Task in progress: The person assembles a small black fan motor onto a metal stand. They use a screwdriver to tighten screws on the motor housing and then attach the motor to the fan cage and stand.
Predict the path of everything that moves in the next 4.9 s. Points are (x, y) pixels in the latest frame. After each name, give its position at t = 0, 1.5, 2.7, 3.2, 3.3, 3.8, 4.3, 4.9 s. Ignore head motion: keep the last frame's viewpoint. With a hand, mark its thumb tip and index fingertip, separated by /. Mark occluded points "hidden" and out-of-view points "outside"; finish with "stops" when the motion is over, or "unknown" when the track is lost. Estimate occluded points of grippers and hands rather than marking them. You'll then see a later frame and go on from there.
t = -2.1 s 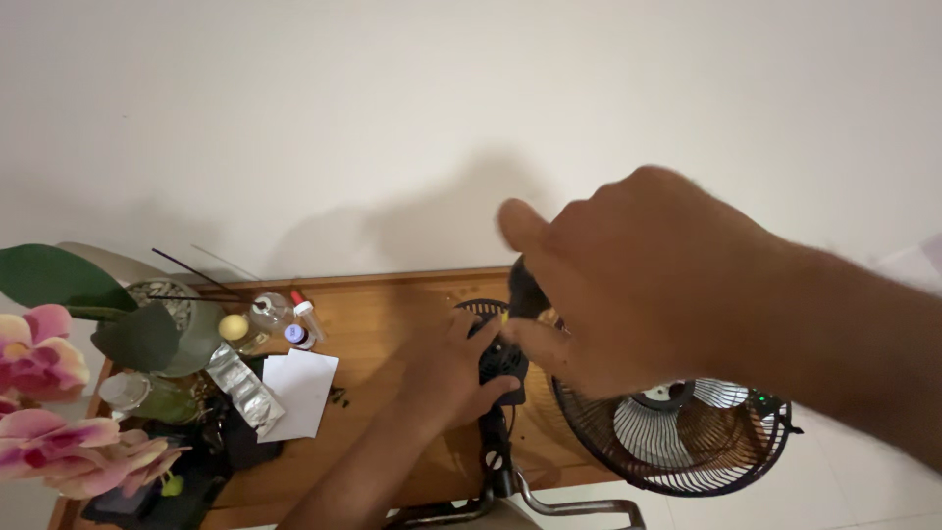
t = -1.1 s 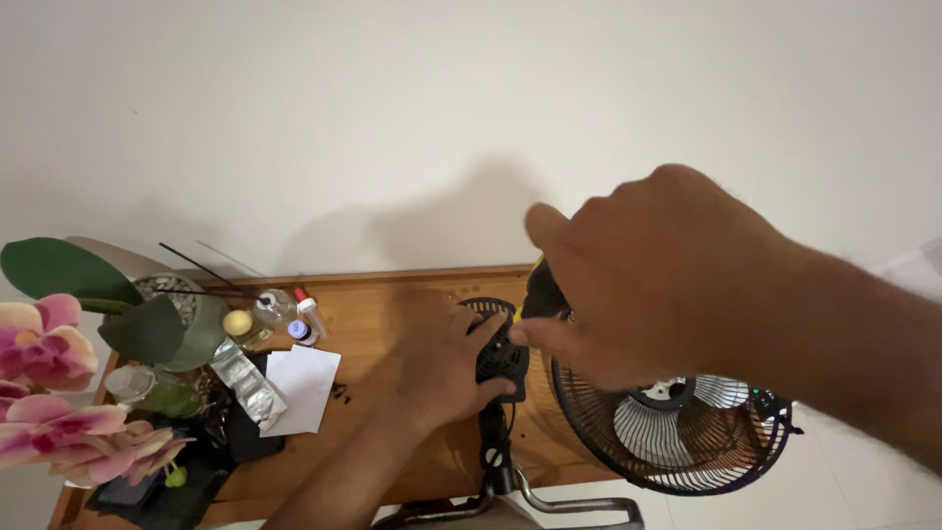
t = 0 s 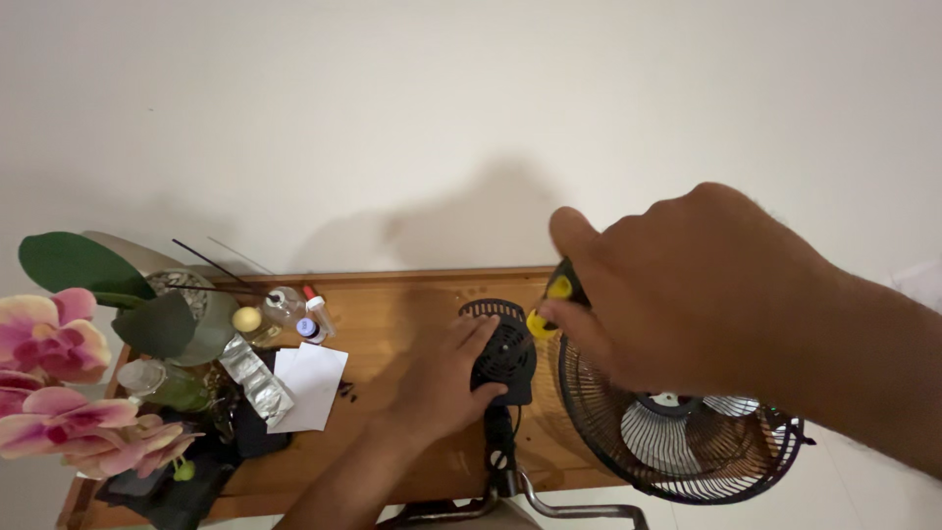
yellow and black screwdriver: (551, 309) (503, 326) (617, 284) (623, 276) (625, 275) (650, 274) (592, 271) (570, 295)
small black screw: hidden hidden (431, 300) (432, 291) (434, 291) (441, 309) (470, 320) hidden
left hand: (502, 392)/(492, 317) (357, 396)/(362, 397) (426, 320)/(412, 275) (429, 308)/(412, 265) (429, 308)/(411, 262) (437, 320)/(427, 276) (514, 320)/(517, 284) (479, 359)/(514, 283)
right hand: (562, 313)/(614, 257) (550, 286)/(545, 289) (695, 259)/(706, 250) (701, 248)/(712, 239) (701, 250)/(712, 241) (752, 255)/(783, 224) (654, 262)/(701, 188) (590, 307)/(629, 228)

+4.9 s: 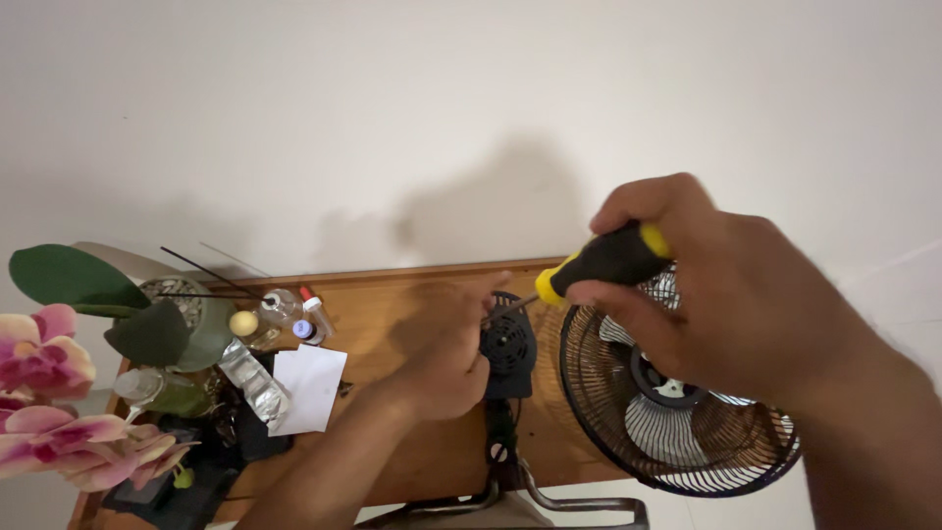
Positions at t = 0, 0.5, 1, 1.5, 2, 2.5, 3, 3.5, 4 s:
yellow and black screwdriver: (556, 286) (538, 293) (522, 304) (495, 287) (517, 256) (511, 250) (511, 258) (511, 274) (528, 250)
left hand: (474, 354)/(505, 275) (465, 368)/(482, 284) (479, 369)/(481, 290) (490, 325)/(492, 247) (520, 318)/(509, 226) (510, 283)/(521, 226) (536, 308)/(524, 228) (528, 299)/(532, 246) (530, 304)/(531, 247)
right hand: (577, 298)/(615, 214) (542, 297)/(562, 228) (538, 328)/(532, 263) (509, 300)/(553, 231) (530, 305)/(571, 231) (504, 286)/(571, 221) (558, 286)/(610, 237) (516, 301)/(528, 206) (527, 299)/(578, 220)

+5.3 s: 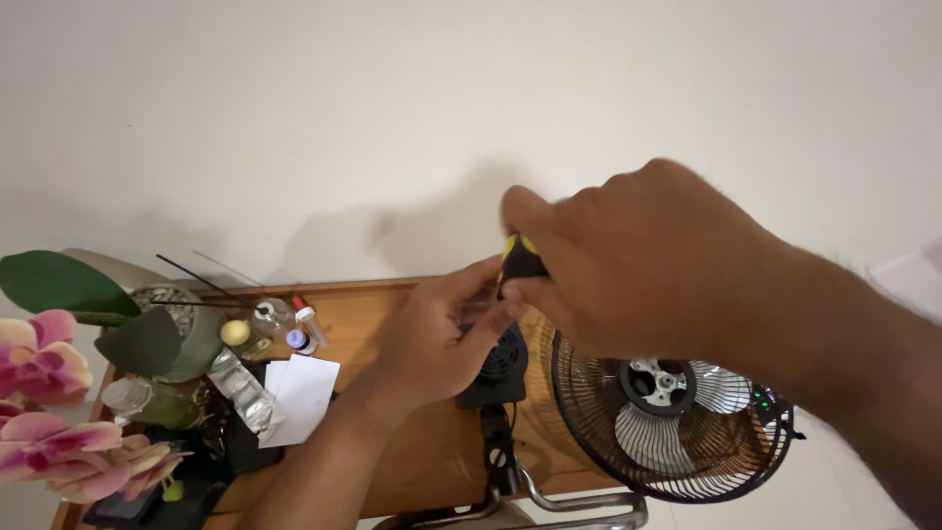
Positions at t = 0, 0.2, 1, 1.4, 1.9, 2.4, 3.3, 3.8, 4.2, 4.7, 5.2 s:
yellow and black screwdriver: (515, 268) (535, 274) (504, 270) (473, 287) (551, 251) (644, 231) (653, 244) (655, 255) (663, 268) (565, 288) (564, 303)
small black screw: hidden hidden hidden hidden hidden (414, 242) (428, 250) (425, 245) (497, 308) hidden hidden
left hand: (520, 304)/(524, 260) (519, 309)/(526, 268) (333, 394)/(326, 396) (325, 388)/(322, 390) (391, 288)/(393, 276) (383, 244)/(391, 229) (409, 253)/(421, 239) (411, 251)/(420, 237) (496, 315)/(499, 298) (503, 344)/(521, 312) (506, 362)/(525, 316)
right hand: (519, 299)/(554, 242) (522, 296)/(575, 240) (513, 243)/(553, 188) (485, 250)/(522, 216) (623, 197)/(624, 203) (752, 207)/(726, 222) (762, 222)/(730, 236) (768, 263)/(735, 248) (781, 243)/(781, 197) (568, 270)/(592, 220) (586, 308)/(589, 253)

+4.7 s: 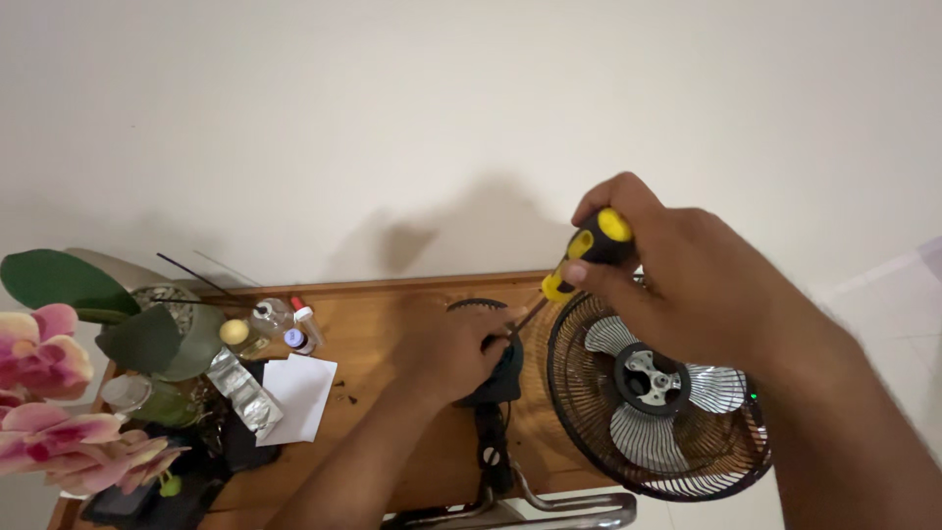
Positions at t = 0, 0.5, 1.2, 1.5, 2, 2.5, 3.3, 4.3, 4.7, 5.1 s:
left hand: (500, 343)/(517, 310) (502, 360)/(521, 314) (521, 381)/(514, 320) (522, 378)/(514, 323) (519, 375)/(513, 323) (520, 373)/(514, 320) (503, 397)/(489, 294) (509, 390)/(488, 311) stops
right hand: (562, 267)/(585, 217) (581, 305)/(583, 250) (566, 263)/(656, 236) (574, 260)/(648, 236) (572, 252)/(652, 231) (559, 254)/(641, 227) (576, 266)/(653, 236) (583, 266)/(653, 234) (586, 262)/(632, 224) (579, 266)/(648, 240)

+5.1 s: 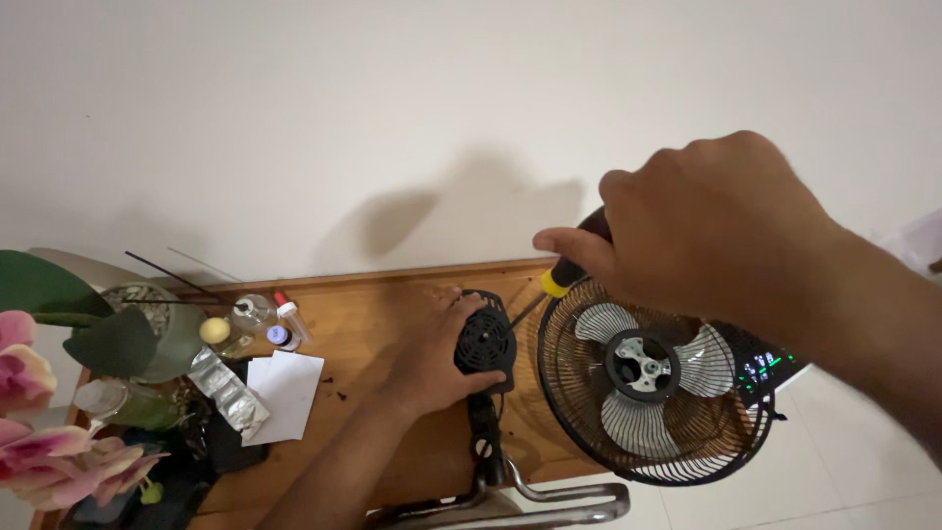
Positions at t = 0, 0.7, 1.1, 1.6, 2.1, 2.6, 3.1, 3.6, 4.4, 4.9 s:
left hand: (498, 381)/(478, 301) (511, 374)/(505, 297) (509, 376)/(503, 297) (507, 381)/(482, 293) (509, 377)/(487, 302) (509, 377)/(486, 302) (508, 374)/(484, 300) (506, 376)/(483, 303) (506, 377)/(484, 303) (508, 378)/(501, 296)
right hand: (570, 255)/(639, 228) (564, 252)/(623, 221) (565, 260)/(627, 218) (566, 251)/(636, 222) (565, 245)/(649, 228) (558, 249)/(627, 225) (566, 250)/(620, 227) (566, 268)/(611, 229) (561, 277)/(610, 221) (545, 275)/(568, 229)

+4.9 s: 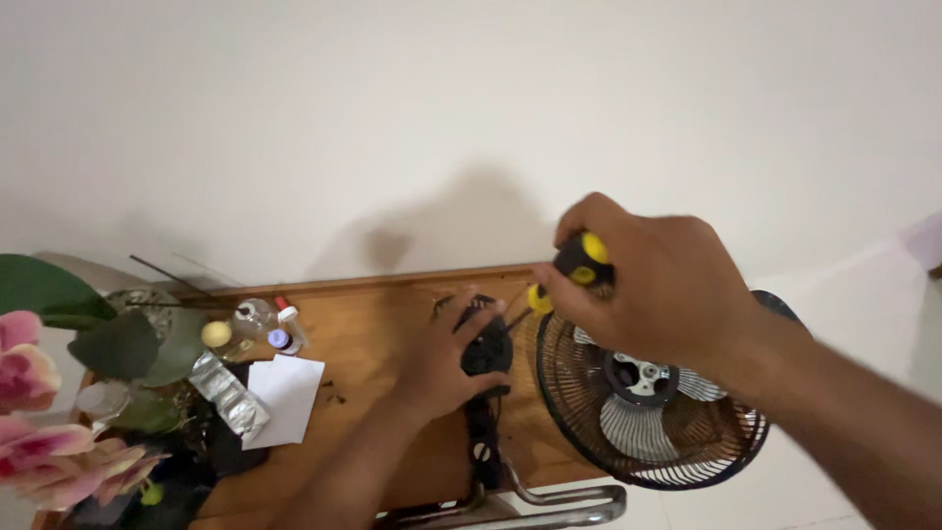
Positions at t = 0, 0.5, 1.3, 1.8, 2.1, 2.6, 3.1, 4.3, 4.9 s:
yellow and black screwdriver: (543, 297) (540, 305) (526, 309) (523, 325) (517, 303) (517, 305) (504, 303) (517, 316) (512, 286)
left hand: (505, 382)/(498, 301) (500, 376)/(504, 326) (498, 375)/(505, 323) (497, 375)/(503, 332) (499, 374)/(495, 314) (500, 376)/(471, 292) (502, 371)/(469, 284) (498, 376)/(465, 287) (497, 368)/(472, 293)
right hand: (541, 277)/(564, 233) (547, 292)/(575, 239) (538, 307)/(549, 250) (551, 351)/(533, 296) (539, 295)/(582, 245) (534, 300)/(562, 223) (515, 288)/(588, 249) (520, 308)/(560, 248) (524, 258)/(548, 208)

